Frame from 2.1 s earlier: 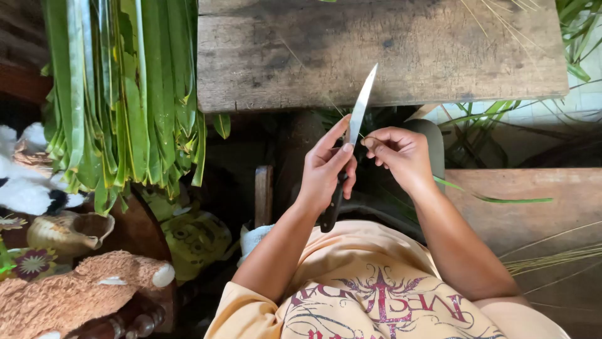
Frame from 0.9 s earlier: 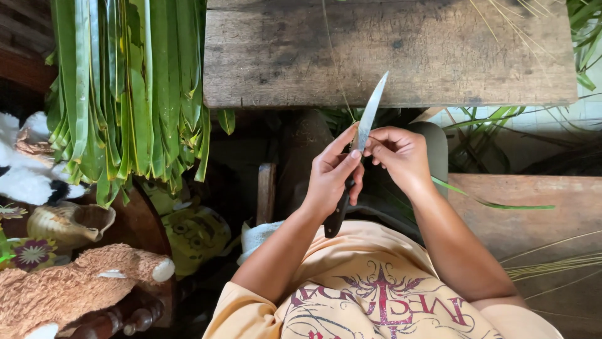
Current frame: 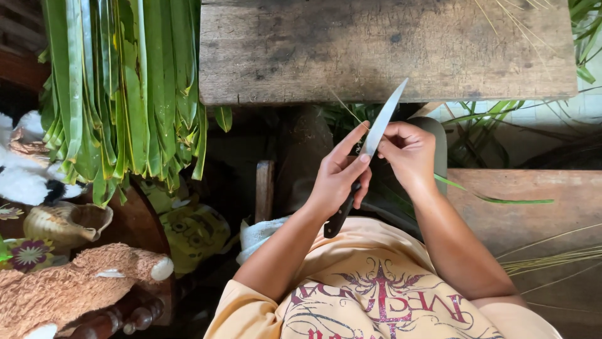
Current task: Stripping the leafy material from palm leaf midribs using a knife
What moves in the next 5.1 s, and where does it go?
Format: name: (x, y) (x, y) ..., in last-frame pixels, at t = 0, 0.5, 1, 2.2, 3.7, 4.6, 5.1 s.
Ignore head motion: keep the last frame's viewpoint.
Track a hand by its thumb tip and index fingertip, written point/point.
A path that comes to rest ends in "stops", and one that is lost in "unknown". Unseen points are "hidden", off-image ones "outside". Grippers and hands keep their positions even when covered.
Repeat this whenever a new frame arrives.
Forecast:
black-handled knife: (367, 154) (363, 151) (353, 144) (328, 131) (353, 143) (328, 131) (310, 124)
thin palm midrib: (378, 137) (373, 141) (366, 136) (364, 141) (371, 134) (382, 132) (386, 129)
left hand: (367, 158)/(366, 123) (364, 153)/(365, 122) (353, 147)/(352, 117) (328, 133)/(318, 104) (351, 145)/(348, 115) (330, 132)/(318, 104) (311, 135)/(290, 110)
right hand: (379, 140)/(374, 131) (373, 139)/(371, 133) (373, 141)/(368, 137) (368, 144)/(367, 143) (376, 137)/(374, 136) (387, 133)/(386, 132) (392, 131)/(389, 129)

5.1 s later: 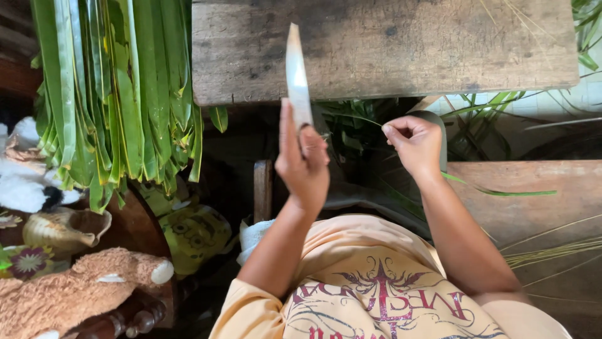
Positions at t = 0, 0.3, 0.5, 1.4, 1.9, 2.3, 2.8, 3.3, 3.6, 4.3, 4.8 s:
black-handled knife: (304, 122) (356, 148) (342, 134) (336, 134) (332, 132) (364, 150) (352, 142) (332, 134) (330, 132) (352, 143) (357, 146)
thin palm midrib: (383, 125) (374, 128) (367, 130) (371, 128) (368, 128) (375, 130) (365, 128) (364, 128) (364, 129) stops
left hand: (305, 134)/(283, 109) (356, 149)/(344, 114) (344, 135)/(338, 105) (336, 135)/(330, 108) (332, 132)/(321, 102) (363, 152)/(360, 119) (349, 144)/(348, 114) (333, 137)/(321, 102) (329, 134)/(323, 104) (349, 144)/(349, 118) (356, 148)/(354, 117)
right hand: (389, 126)/(387, 125) (372, 131)/(371, 129) (372, 137)/(371, 132) (376, 132)/(374, 129) (374, 130)/(372, 128) (374, 132)/(368, 129) (372, 132)/(368, 131) (371, 132)/(368, 128) (371, 136)/(369, 131) stops

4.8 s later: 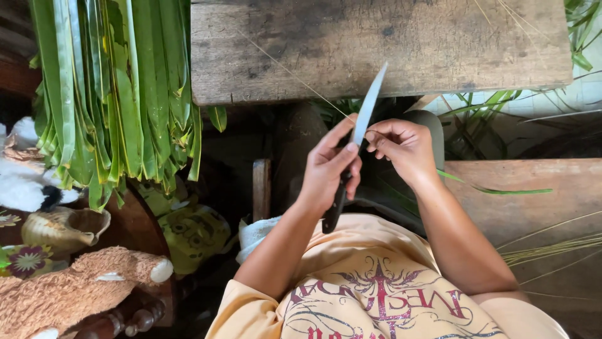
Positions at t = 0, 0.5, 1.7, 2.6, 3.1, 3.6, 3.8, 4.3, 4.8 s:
black-handled knife: (356, 144) (338, 136) (346, 141) (315, 126) (327, 132) (368, 146) (353, 138) stops
thin palm midrib: (367, 130) (365, 133) (364, 129) (370, 128) (400, 99) (397, 109) (379, 121) (367, 130) (366, 131)
left hand: (354, 146)/(353, 115) (336, 138)/(334, 113) (345, 142)/(345, 116) (316, 128)/(302, 104) (328, 135)/(320, 111) (369, 149)/(365, 118) (354, 140)/(351, 113) (358, 145)/(357, 117) (352, 143)/(348, 115)
right hand: (369, 137)/(367, 133) (369, 138)/(367, 136) (369, 135)/(366, 130) (373, 132)/(372, 128) (399, 100)/(395, 99) (404, 106)/(395, 106) (386, 121)/(378, 125) (363, 135)/(364, 125) (364, 131)/(363, 128)

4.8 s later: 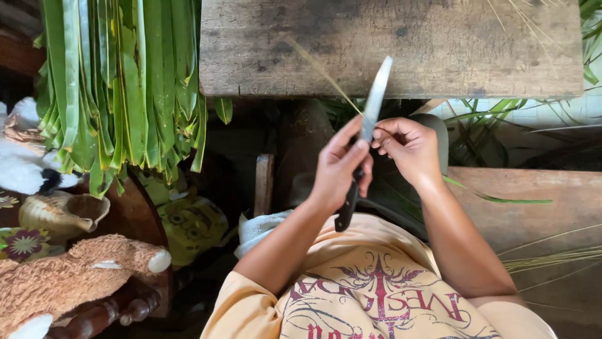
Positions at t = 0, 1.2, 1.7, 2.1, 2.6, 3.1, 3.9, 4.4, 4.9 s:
black-handled knife: (365, 142) (352, 135) (363, 141) (337, 128) (364, 144) (361, 142) (355, 130) (397, 182) (438, 216)
thin palm midrib: (376, 133) (389, 144) (389, 143) (391, 149) (393, 149) (392, 149) (439, 193) (496, 213) (517, 227)
left hand: (363, 144)/(361, 115) (353, 134)/(347, 106) (363, 142)/(358, 113) (338, 128)/(331, 100) (364, 147)/(359, 108) (362, 144)/(360, 111) (360, 132)/(349, 101) (407, 189)/(409, 173) (447, 226)/(447, 218)
right hand: (374, 133)/(373, 130) (380, 137)/(376, 134) (375, 136)/(372, 132) (380, 141)/(376, 141) (381, 138)/(376, 138) (377, 138)/(372, 139) (383, 155)/(379, 153) (415, 194)/(415, 192) (456, 221)/(459, 219)

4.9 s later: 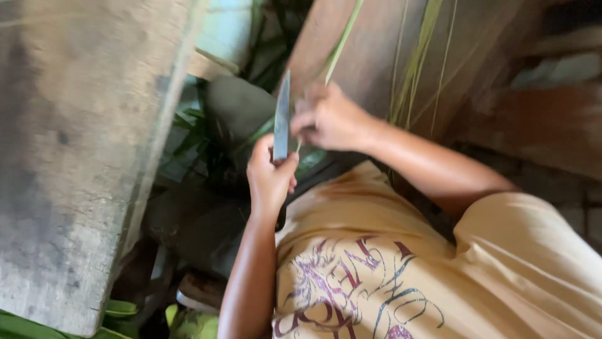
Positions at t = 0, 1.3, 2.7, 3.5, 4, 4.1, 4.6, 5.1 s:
black-handled knife: (280, 158) (338, 117) (219, 202) (161, 266) outside outside outside outside
thin palm midrib: (333, 68) (401, 64) hidden hidden hidden hidden hidden hidden
narrow green leaf strip: (284, 82) (284, 82) (256, 64) (124, 174) hidden hidden hidden hidden
left hand: (295, 155)/(289, 145) (353, 115)/(345, 103) (226, 203)/(221, 186) (161, 265)/(152, 249) outside/(94, 328) outside outside outside
right hand: (297, 137)/(293, 137) (389, 72)/(377, 74) (249, 125)/(239, 113) (141, 209)/(124, 210) (106, 308)/(97, 313) (105, 323)/(101, 329) outside outside

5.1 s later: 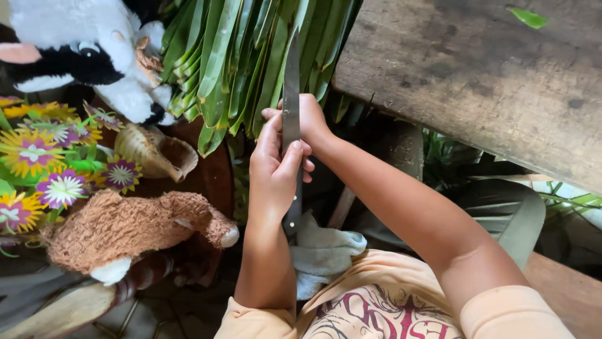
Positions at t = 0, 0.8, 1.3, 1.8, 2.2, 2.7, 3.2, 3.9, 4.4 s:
black-handled knife: (292, 138) (450, 182) (485, 201) (489, 203) (484, 199) (497, 194) (486, 176) (485, 177) (482, 185)
green palm leaflet with torn edge: (293, 57) (465, 82) (499, 102) (497, 120) (495, 113) (508, 109) (497, 110) (483, 112) (478, 111)
left hand: (296, 143)/(288, 111) (455, 183)/(453, 161) (491, 200)/(498, 185) (494, 202)/(500, 188) (488, 194)/(501, 185) (495, 193)/(507, 181) (483, 180)/(488, 162) (483, 181)/(487, 163) (482, 186)/(487, 169)
right hand: (264, 113)/(276, 114) (491, 179)/(478, 181) (491, 198)/(488, 197) (494, 200)/(493, 199) (504, 199)/(499, 202) (502, 193)/(494, 195) (489, 207)/(482, 195) (492, 202)/(488, 190) (494, 191)/(492, 186)

